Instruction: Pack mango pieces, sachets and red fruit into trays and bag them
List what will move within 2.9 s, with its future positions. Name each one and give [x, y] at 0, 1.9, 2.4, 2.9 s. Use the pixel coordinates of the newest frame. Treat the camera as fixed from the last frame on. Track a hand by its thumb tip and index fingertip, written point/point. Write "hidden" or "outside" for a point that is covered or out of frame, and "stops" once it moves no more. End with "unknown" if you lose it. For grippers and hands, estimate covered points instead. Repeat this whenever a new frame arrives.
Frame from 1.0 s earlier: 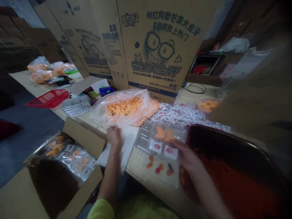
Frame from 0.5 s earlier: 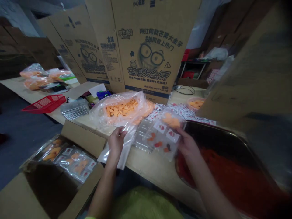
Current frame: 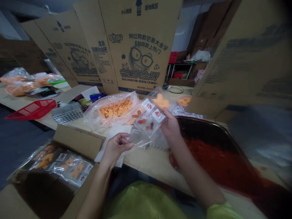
clear tray filled with mango pieces, sachets and red fruit: [151, 114] [152, 128] [150, 134] [147, 141]
clear plastic packaging bag: [139, 137] [145, 145] [147, 146] [146, 151]
left hand: [133, 144]/[129, 137] [141, 134]/[142, 132] [143, 136]/[143, 130] [145, 141]/[143, 131]
right hand: [164, 108]/[160, 105] [158, 117]/[157, 114] [155, 123]/[155, 121] [158, 127]/[159, 115]

